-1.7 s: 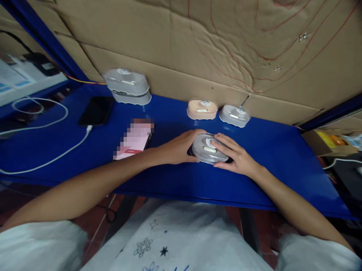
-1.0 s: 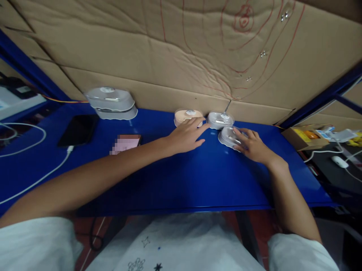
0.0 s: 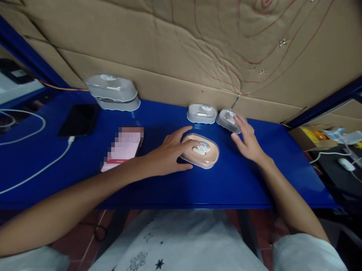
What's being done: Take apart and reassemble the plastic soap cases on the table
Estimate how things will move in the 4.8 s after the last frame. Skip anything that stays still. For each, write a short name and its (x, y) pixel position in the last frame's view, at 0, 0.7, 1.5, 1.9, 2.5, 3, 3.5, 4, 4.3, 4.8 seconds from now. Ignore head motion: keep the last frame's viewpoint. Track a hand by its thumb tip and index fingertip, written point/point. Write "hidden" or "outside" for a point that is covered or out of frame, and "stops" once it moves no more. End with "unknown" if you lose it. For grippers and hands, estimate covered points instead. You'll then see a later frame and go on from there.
peach soap case shell: (200, 153) (195, 164) (221, 131) (206, 145) (190, 155) (189, 157) (190, 154) (193, 155) (226, 147) (242, 128)
gray soap case shell: (202, 115) (202, 115) (202, 115) (202, 115) (202, 115) (202, 115) (202, 115) (202, 115) (198, 114) (199, 158)
clear plastic lid: (201, 148) (204, 133) (209, 134) (209, 134) (209, 134) (208, 132) (192, 148) (195, 151) (229, 143) (244, 124)
clear plastic lid: (203, 110) (203, 110) (203, 110) (203, 110) (203, 110) (203, 110) (203, 110) (203, 110) (200, 109) (200, 152)
cream soap case base: hidden hidden (196, 151) (191, 158) hidden hidden hidden hidden hidden hidden
left hand: (190, 165)/(200, 146) (186, 178)/(195, 145) (191, 150)/(197, 144) (191, 174)/(187, 127) (188, 175)/(197, 146) (185, 175)/(192, 138) (191, 171)/(186, 124) (190, 173)/(193, 135) (196, 123)/(197, 105) (188, 163)/(196, 151)
right hand: (230, 138)/(231, 118) (212, 147)/(204, 135) (235, 126)/(222, 125) (210, 155)/(206, 149) (194, 175)/(186, 161) (215, 141)/(212, 127) (204, 165)/(197, 146) (203, 168)/(196, 149) (235, 157)/(234, 143) (244, 134)/(244, 122)

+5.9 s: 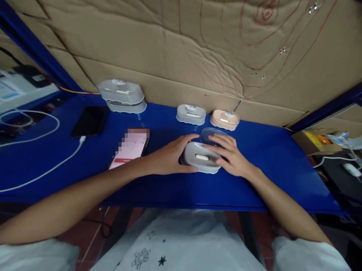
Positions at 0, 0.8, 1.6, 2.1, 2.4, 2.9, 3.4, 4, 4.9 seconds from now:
gray soap case shell: (191, 116) (191, 116) (191, 116) (191, 116) (191, 116) (191, 116) (191, 116) (211, 159) (201, 154)
gray soap case shell: (202, 157) (232, 126) (198, 149) (201, 150) (199, 148) (200, 147) (222, 146) (240, 124) (225, 121)
clear plastic lid: (191, 111) (191, 111) (191, 111) (191, 111) (191, 111) (191, 111) (191, 111) (211, 153) (210, 135)
clear plastic lid: (213, 135) (213, 135) (213, 135) (218, 127) (200, 142) (202, 142) (225, 142) (241, 120) (225, 117)
left hand: (197, 172)/(200, 137) (199, 153)/(199, 140) (198, 165)/(194, 127) (195, 156)/(196, 137) (197, 155)/(198, 136) (196, 153)/(197, 131) (193, 128)/(194, 107) (199, 164)/(209, 153) (199, 166)/(196, 133)
right hand: (212, 160)/(204, 146) (247, 123)/(230, 125) (205, 167)/(197, 149) (227, 137)/(222, 126) (213, 157)/(208, 138) (209, 164)/(207, 139) (233, 157)/(229, 140) (245, 129)/(246, 118) (219, 145)/(213, 136)

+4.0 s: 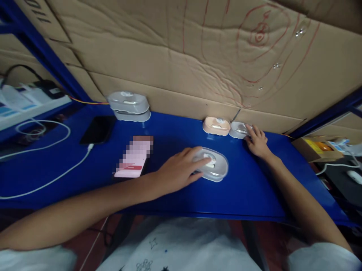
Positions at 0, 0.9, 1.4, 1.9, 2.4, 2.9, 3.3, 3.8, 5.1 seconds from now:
gray soap case shell: (212, 166) (201, 161) (207, 147) (209, 143) (197, 156) (203, 160) stops
gray soap case shell: (239, 131) (225, 129) stops
clear plastic lid: (212, 160) (211, 143) (219, 144) (219, 144) (219, 144) (213, 142) (207, 145) (201, 154) (202, 156)
clear plastic lid: (240, 127) (226, 125) stops
left hand: (200, 171)/(210, 160) (200, 174)/(197, 141) (202, 172)/(193, 135) (203, 169)/(191, 132) (202, 172)/(196, 137) (202, 170)/(198, 144) (200, 167)/(198, 144) (200, 170)/(199, 140) (201, 173)/(199, 141)
right hand: (245, 136)/(245, 125) (219, 152)/(213, 143) (217, 157)/(211, 154) (218, 157)/(211, 154) (206, 174)/(198, 158) (217, 153)/(216, 138) (222, 156)/(215, 139) (210, 175)/(206, 151) (209, 175)/(207, 150)

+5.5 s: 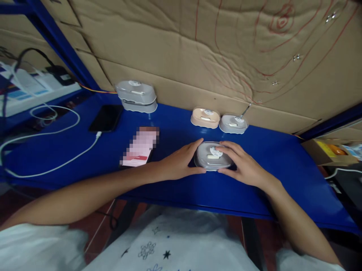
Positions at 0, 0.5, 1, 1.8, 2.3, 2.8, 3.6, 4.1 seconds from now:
gray soap case shell: (212, 157) (263, 138) (236, 126) (200, 117) stops
peach soap case shell: (205, 120) (209, 120) (213, 158) (203, 149) (226, 129) (202, 147) (201, 148) (202, 153)
clear plastic lid: (214, 153) (265, 134) (239, 122) stops
clear plastic lid: (206, 114) (210, 115) (214, 154) (224, 137) (224, 137) (224, 137) (220, 136) (205, 149)
cream soap case base: hidden hidden hidden hidden (203, 144) (205, 164) hidden hidden
left hand: (206, 172)/(204, 139) (206, 128)/(209, 116) (199, 167)/(209, 151) (202, 160)/(197, 131) (196, 134)/(200, 133) (203, 163)/(194, 122) (202, 161)/(193, 126) (201, 173)/(197, 125)
right hand: (221, 170)/(216, 149) (267, 145)/(270, 132) (236, 138)/(240, 121) (211, 163)/(205, 150) (236, 134)/(221, 133) (210, 169)/(204, 149) (232, 139)/(221, 129) (208, 171)/(206, 146)

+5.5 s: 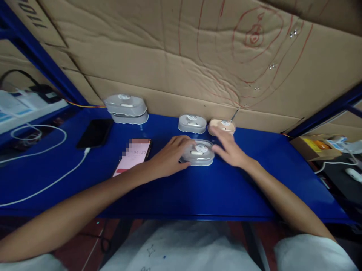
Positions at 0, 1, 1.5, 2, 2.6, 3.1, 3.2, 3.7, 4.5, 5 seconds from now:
gray soap case shell: (192, 126) (192, 126) (192, 126) (192, 126) (192, 126) (192, 126) (192, 126) (192, 126) (193, 127) (202, 164)
gray soap case shell: (198, 154) (193, 156) (217, 135) (195, 153) (192, 156) (191, 158) (191, 158) (192, 163) (237, 149) (242, 133)
clear plastic lid: (192, 120) (192, 120) (192, 120) (192, 120) (192, 120) (192, 120) (192, 120) (192, 120) (193, 122) (202, 158)
clear plastic lid: (200, 148) (217, 145) (217, 145) (217, 145) (216, 144) (200, 152) (200, 152) (200, 160) (238, 144) (243, 129)
cream soap case base: hidden (194, 178) (204, 167) (184, 159) hidden hidden hidden hidden hidden hidden
left hand: (190, 163)/(196, 146) (198, 172)/(187, 133) (196, 171)/(201, 153) (198, 175)/(188, 131) (196, 165)/(188, 138) (197, 165)/(192, 140) (198, 169)/(193, 140) (200, 181)/(196, 144) (191, 135)/(191, 122) (193, 171)/(205, 160)
right hand: (213, 147)/(211, 128) (202, 172)/(196, 160) (230, 135)/(217, 139) (208, 168)/(200, 154) (215, 154)/(215, 136) (209, 168)/(203, 145) (206, 172)/(203, 147) (201, 189)/(203, 154) (245, 157)/(244, 142) (243, 140)/(248, 127)

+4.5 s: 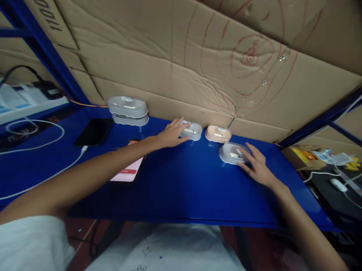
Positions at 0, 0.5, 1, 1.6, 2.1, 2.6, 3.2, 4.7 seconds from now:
gray soap case shell: (192, 132) (199, 167) (194, 168) (191, 159) (212, 146) (205, 147) (193, 160) (198, 160)
gray soap case shell: (232, 155) (237, 140) (219, 136) stops
clear plastic lid: (192, 127) (199, 161) (195, 163) (211, 149) (211, 149) (211, 149) (211, 149) (203, 156)
clear plastic lid: (234, 151) (238, 137) (220, 131) stops
cream soap case base: hidden hidden hidden (189, 177) (194, 177) (195, 163) hidden hidden
left hand: (190, 140)/(190, 127) (190, 174)/(202, 163) (192, 182)/(196, 153) (195, 172)/(190, 140) (188, 195)/(196, 148) (193, 170)/(188, 138) (192, 180)/(196, 152) (193, 167)/(192, 143)
right hand: (240, 163)/(238, 149) (238, 147)/(243, 135) (203, 180)/(197, 156) (201, 177)/(195, 163) (219, 152)/(213, 153) (215, 159)/(207, 157) (204, 177)/(195, 159) (204, 178)/(203, 150)

